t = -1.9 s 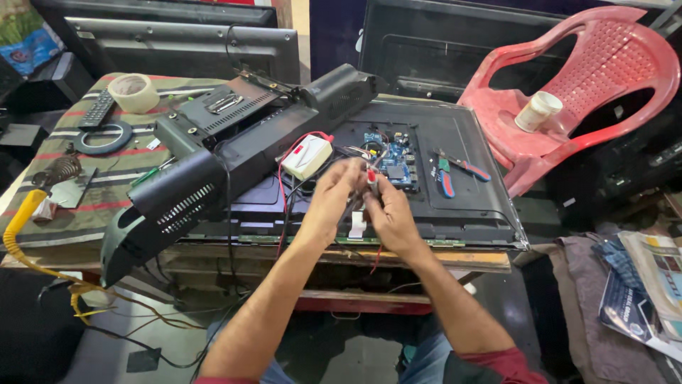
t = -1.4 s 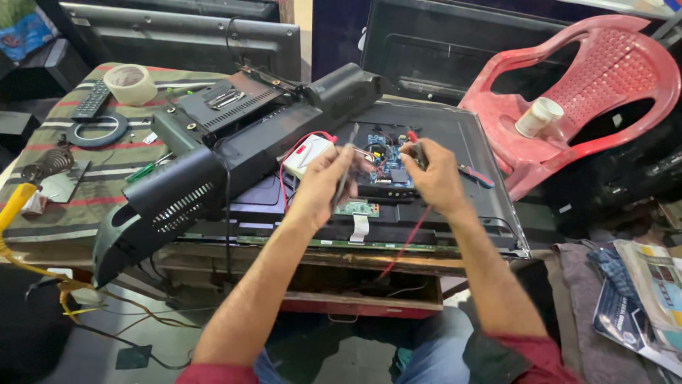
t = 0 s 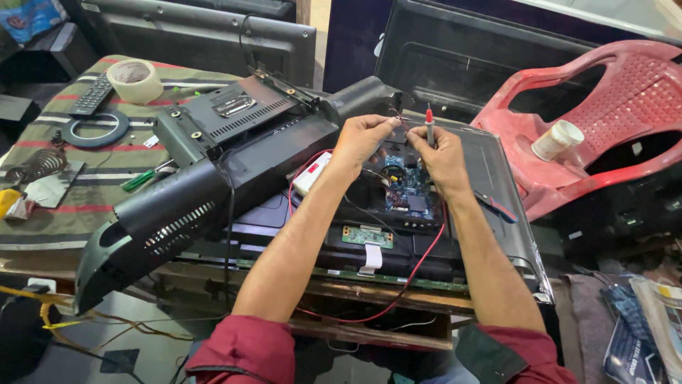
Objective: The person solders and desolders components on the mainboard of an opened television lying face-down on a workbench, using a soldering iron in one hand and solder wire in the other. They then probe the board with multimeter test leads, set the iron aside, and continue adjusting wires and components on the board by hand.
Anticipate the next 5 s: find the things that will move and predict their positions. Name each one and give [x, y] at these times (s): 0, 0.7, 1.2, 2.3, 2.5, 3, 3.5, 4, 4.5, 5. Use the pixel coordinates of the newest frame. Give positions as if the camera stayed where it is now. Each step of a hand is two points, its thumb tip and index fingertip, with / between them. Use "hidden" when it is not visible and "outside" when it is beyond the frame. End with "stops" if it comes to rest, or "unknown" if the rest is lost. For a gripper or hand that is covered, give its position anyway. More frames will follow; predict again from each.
red-tipped test probe: [430, 132] [428, 133] [428, 134] [439, 150] [435, 150] stops
black-tipped test probe: [375, 151] [377, 148] [378, 148] [380, 164] [380, 164] [383, 162] stops
right hand: [410, 136]/[409, 137] [408, 138]/[407, 139] [407, 138]/[407, 139] [443, 154]/[439, 142] [439, 155]/[437, 144] stops

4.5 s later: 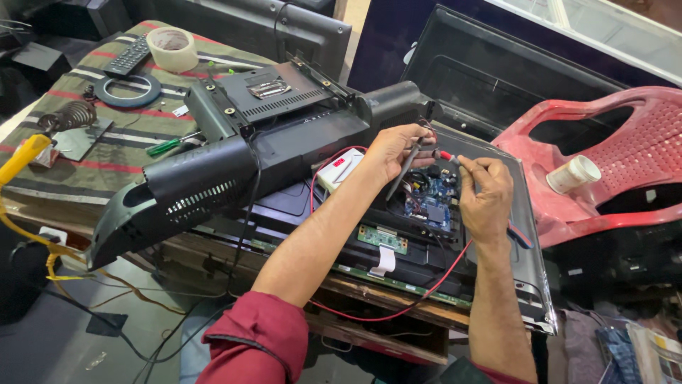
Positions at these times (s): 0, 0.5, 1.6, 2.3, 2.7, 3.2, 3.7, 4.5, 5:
red-tipped test probe: [457, 164] [455, 163] [461, 161] [463, 161] [463, 162] [481, 163] [478, 151] [493, 154] [461, 163]
thin red and black wire pair: [428, 129] [427, 130] [431, 140] [431, 140] [432, 140] [436, 152] [444, 148] [438, 137] [432, 133]
left hand: [425, 131]/[430, 133] [425, 133]/[429, 134] [427, 135]/[432, 139] [425, 135]/[430, 140] [425, 135]/[430, 141] [428, 139]/[433, 143] [432, 141]/[436, 145] [425, 136]/[430, 140] [420, 131]/[424, 135]
right hand: [462, 169]/[460, 158] [459, 170]/[457, 159] [464, 168]/[464, 155] [466, 167]/[465, 155] [467, 168]/[466, 155] [454, 163]/[459, 154] [457, 152]/[456, 155] [489, 148]/[481, 157] [462, 164]/[461, 171]

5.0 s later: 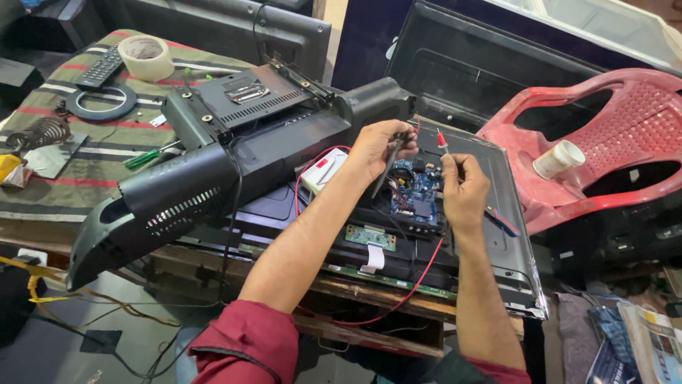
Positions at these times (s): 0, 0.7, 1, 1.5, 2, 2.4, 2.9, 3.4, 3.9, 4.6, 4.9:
red-tipped test probe: [447, 156] [442, 156] [442, 156] [443, 155] [442, 155] [440, 157] [437, 157] [457, 149] [425, 204] [283, 291] [447, 247]
black-tipped test probe: [387, 167] [389, 166] [390, 165] [394, 164] [392, 165] [391, 164] [390, 165] [387, 162] [314, 223] [269, 296] [431, 245]
left hand: [405, 125]/[409, 129] [407, 124]/[411, 127] [407, 123]/[411, 126] [411, 123]/[416, 125] [410, 123]/[415, 125] [409, 122]/[413, 125] [407, 123]/[411, 126] [406, 119]/[410, 126] [318, 172]/[328, 175] [250, 258]/[259, 256] [319, 206]/[294, 196]
right hand: [447, 156]/[447, 164] [443, 158]/[444, 164] [443, 157]/[444, 164] [443, 157]/[446, 163] [442, 157]/[445, 163] [440, 158]/[443, 164] [439, 159]/[440, 163] [459, 152]/[454, 160] [420, 220]/[421, 226] [285, 301]/[279, 300] [431, 267]/[418, 246]

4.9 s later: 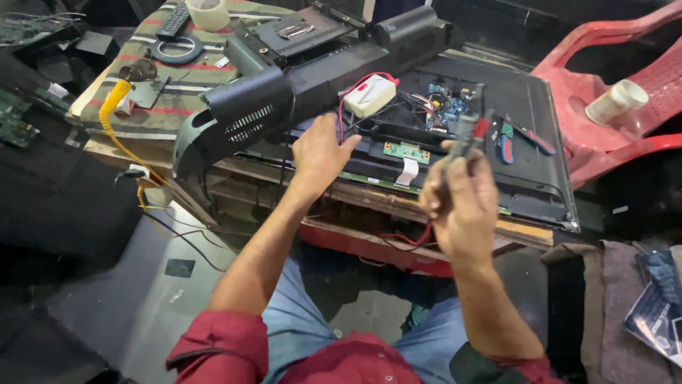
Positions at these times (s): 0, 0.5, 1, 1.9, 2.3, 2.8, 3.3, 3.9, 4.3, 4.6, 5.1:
white tester box: [370, 96] [369, 94] [349, 92] [43, 149] [138, 115] [179, 98] stops
left hand: [358, 137]/[335, 129] [350, 124]/[342, 120] [302, 110]/[300, 106] outside [109, 130]/[113, 124] [165, 124]/[160, 120] [159, 142]/[157, 133] [145, 150]/[139, 136] [117, 179]/[116, 168] [171, 178]/[174, 166] [207, 182]/[211, 168]
right hand: [459, 166]/[448, 151] [459, 165]/[449, 156] [463, 176]/[452, 160] [273, 274]/[269, 263] [293, 262]/[288, 252] [378, 209]/[374, 206] [456, 126]/[458, 123] [444, 128]/[446, 126] [437, 131]/[442, 131] [444, 131]/[447, 131] [444, 135]/[444, 132]

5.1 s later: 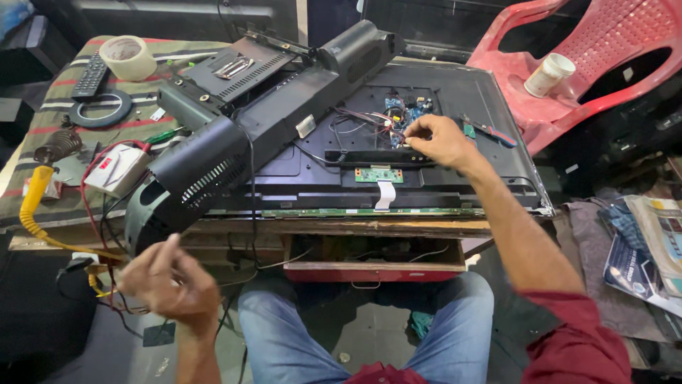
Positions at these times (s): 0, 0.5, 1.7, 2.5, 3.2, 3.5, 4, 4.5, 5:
thin red and black wire pair: hidden hidden hidden hidden hidden hidden hidden [386, 103] [455, 58]
multicolored wire harness: [368, 117] [368, 117] [371, 112] [367, 107] [349, 109] [339, 121] [333, 115] stops
left hand: [175, 250]/[176, 235] [340, 161]/[340, 144] [345, 160]/[339, 143] [345, 160]/[341, 143] [340, 156]/[336, 143] [328, 130]/[325, 117] [313, 125]/[319, 116] [311, 124]/[317, 118] [317, 128]/[321, 123]
right hand: [408, 141]/[407, 138] [399, 143]/[406, 133] [398, 119]/[400, 107] [391, 108]/[400, 105] [347, 111]/[352, 110] [339, 161]/[344, 148] [382, 114]/[382, 103] [372, 107]/[372, 102] [446, 56]/[442, 60]

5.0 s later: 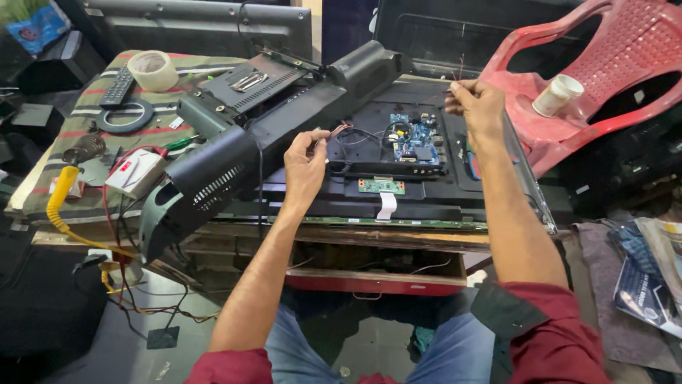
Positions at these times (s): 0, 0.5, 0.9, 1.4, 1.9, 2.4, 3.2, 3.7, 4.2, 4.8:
thin red and black wire pair: [459, 77] [447, 77] [433, 72] [424, 76] [427, 77] [428, 77] [436, 94] [439, 80] [427, 89] [422, 89]
multicolored wire harness: [340, 129] [336, 138] [334, 145] stops
left hand: [324, 140]/[329, 135] [397, 101]/[391, 90] [431, 83]/[434, 78] [421, 84]/[425, 84] [421, 85]/[428, 89] [427, 88]/[429, 84] [427, 89]/[428, 89] [427, 94]/[432, 96] [419, 84]/[420, 88] [412, 78]/[417, 77]
right hand: [450, 75]/[447, 78] [448, 73]/[439, 77] [444, 73]/[433, 77] [431, 92]/[428, 82] [430, 91]/[428, 83] [435, 91]/[432, 88] [449, 81]/[444, 85] [447, 81]/[437, 87] [434, 87]/[434, 90] [427, 97]/[428, 95]

